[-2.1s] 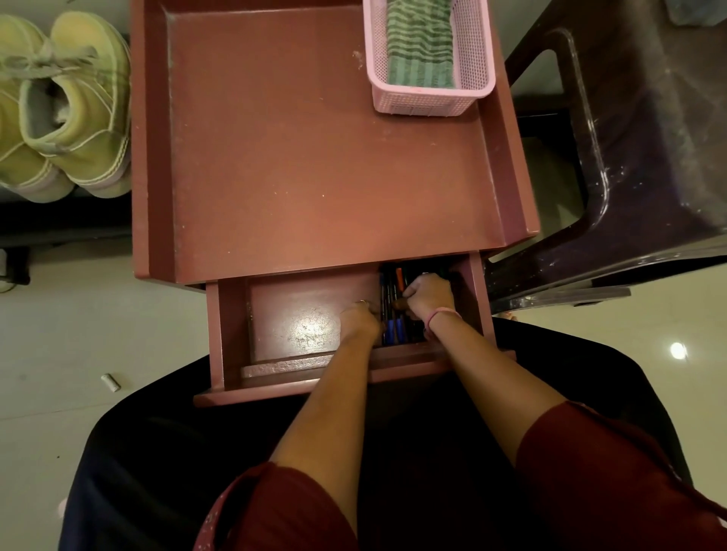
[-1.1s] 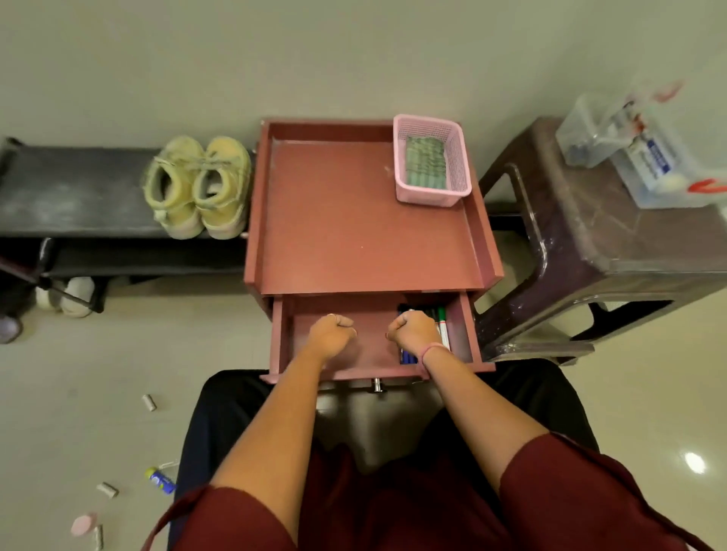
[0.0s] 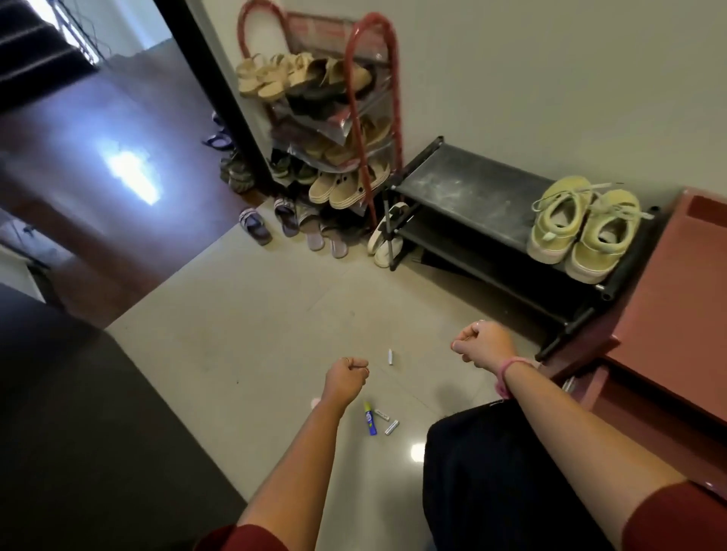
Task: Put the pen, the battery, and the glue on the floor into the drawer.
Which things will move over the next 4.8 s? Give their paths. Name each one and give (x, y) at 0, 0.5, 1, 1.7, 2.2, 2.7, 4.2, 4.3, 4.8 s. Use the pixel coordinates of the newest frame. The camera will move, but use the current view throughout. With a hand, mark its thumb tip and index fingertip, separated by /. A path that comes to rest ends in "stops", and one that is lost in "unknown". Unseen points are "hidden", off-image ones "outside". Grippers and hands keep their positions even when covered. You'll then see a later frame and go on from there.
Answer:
silver AA battery: (391, 357) (391, 357) (391, 357) (404, 364) (414, 370) (423, 376) (407, 367) (405, 367) (407, 356)
silver AA battery: (382, 415) (382, 415) (382, 415) (382, 415) (392, 418) (396, 415) (399, 366) (398, 366) (399, 355)
silver AA battery: (392, 427) (392, 427) (392, 427) (392, 427) (395, 424) (398, 421) (396, 368) (394, 368) (394, 357)
silver AA battery: (318, 423) (318, 423) (318, 423) (318, 423) (318, 423) (318, 423) hidden (320, 420) (337, 414)
left hand: (362, 374)/(365, 369) (357, 411)/(357, 406) (365, 427)/(370, 423) (376, 423)/(377, 431) (386, 426)/(385, 428) (399, 420)/(395, 416) (325, 412)/(332, 412) (323, 420)/(320, 425) (340, 408)/(346, 417)
right hand: (454, 345)/(456, 348) (412, 355)/(408, 348) (404, 362)/(392, 361) (392, 365)/(389, 361) (414, 371)/(415, 374) (420, 378)/(415, 373) (383, 353)/(395, 360) (382, 353)/(392, 361) (386, 347)/(384, 351)

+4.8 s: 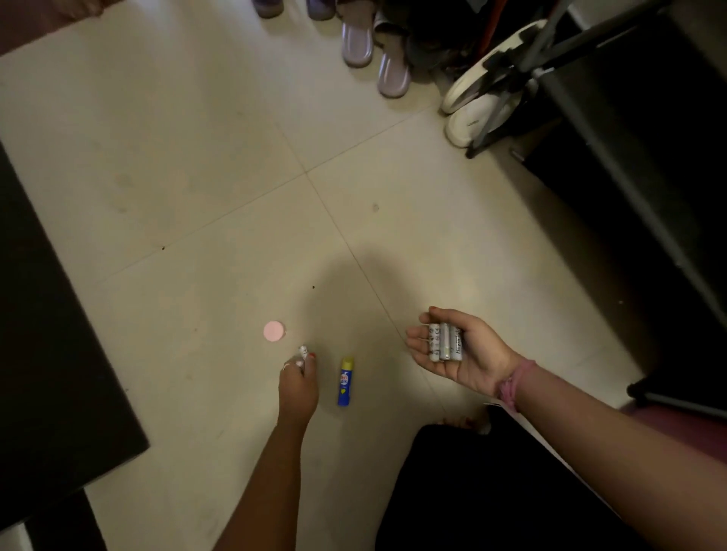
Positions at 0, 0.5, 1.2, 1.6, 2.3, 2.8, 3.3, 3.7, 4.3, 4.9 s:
silver AA battery: (457, 343) outside hidden hidden outside hidden hidden hidden outside outside
silver AA battery: (445, 342) outside hidden hidden outside outside outside stops
silver AA battery: (435, 342) outside hidden hidden hidden outside outside stops
silver AA battery: (303, 353) (490, 384) hidden outside outside outside outside outside outside outside
silver AA battery: (300, 364) (480, 397) hidden hidden outside outside outside outside outside outside
left hand: (307, 354)/(311, 376) (503, 397)/(514, 390) unknown
right hand: (427, 313)/(420, 321) (718, 387)/(654, 379) unknown

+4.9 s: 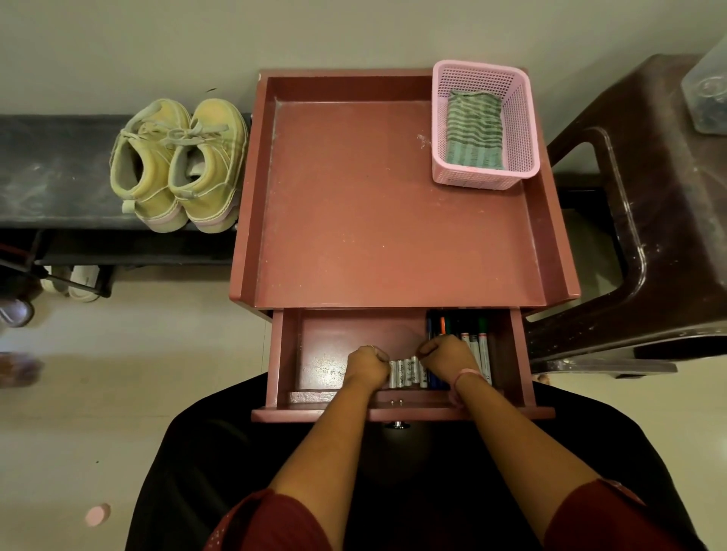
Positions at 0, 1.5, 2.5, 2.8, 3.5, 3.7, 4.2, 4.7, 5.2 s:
blue and yellow glue stick: (167, 479) (167, 479) (167, 479) (150, 477) (120, 442) (127, 436) (124, 438) (87, 413) (88, 366)
small round pink container: (97, 515) (97, 515) (97, 515) (97, 515) (97, 515) (99, 509) (116, 513) (137, 519) (44, 435)
left hand: (380, 365)/(386, 359) (39, 506)/(41, 497) (193, 471)/(183, 478) (163, 464)/(177, 471) (112, 495)/(107, 496) (121, 503)/(107, 497) (130, 519)/(137, 511) (134, 516)/(124, 506) (70, 431)/(31, 430)
right hand: (426, 359)/(419, 358) (77, 409)/(75, 418) (119, 437)/(112, 440) (125, 437)/(123, 437) (101, 440)/(111, 438) (108, 434)/(120, 432) (108, 435)/(116, 435) (73, 406)/(80, 409) (75, 350)/(93, 351)

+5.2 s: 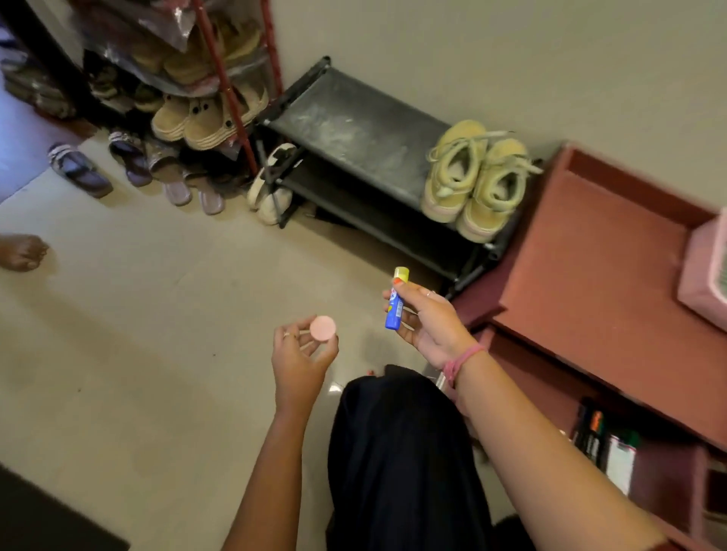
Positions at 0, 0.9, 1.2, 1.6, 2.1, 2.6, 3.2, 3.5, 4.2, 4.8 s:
red-brown drawer: (579, 432) (579, 432) (579, 432) (579, 432) (579, 432) (579, 432) (579, 432) (579, 432) (586, 425) (585, 390)
blue and yellow glue stick: (396, 299) (615, 443) (582, 429) (555, 425) (557, 428) (557, 428) (557, 428) (557, 428) (557, 428) hidden
small round pink container: (323, 328) (586, 416) (556, 391) (534, 397) (522, 415) (517, 428) (568, 445) (568, 445) (568, 445) hidden
left hand: (337, 335)/(323, 320) (581, 435)/(573, 400) (550, 401)/(543, 378) (532, 403)/(518, 385) (520, 417)/(512, 400) (512, 418)/(505, 409) (554, 397)/(553, 390) (569, 424)/(576, 436) (584, 393)/(530, 408) (579, 340)/(550, 354)
right hand: (399, 283)/(394, 288) (604, 426)/(606, 418) (574, 416)/(574, 407) (548, 412)/(550, 412) (548, 423)/(554, 405) (585, 426)/(581, 421) (650, 453)/(641, 441) (696, 497)/(680, 496) (705, 486)/(658, 495) (703, 397)/(659, 415)

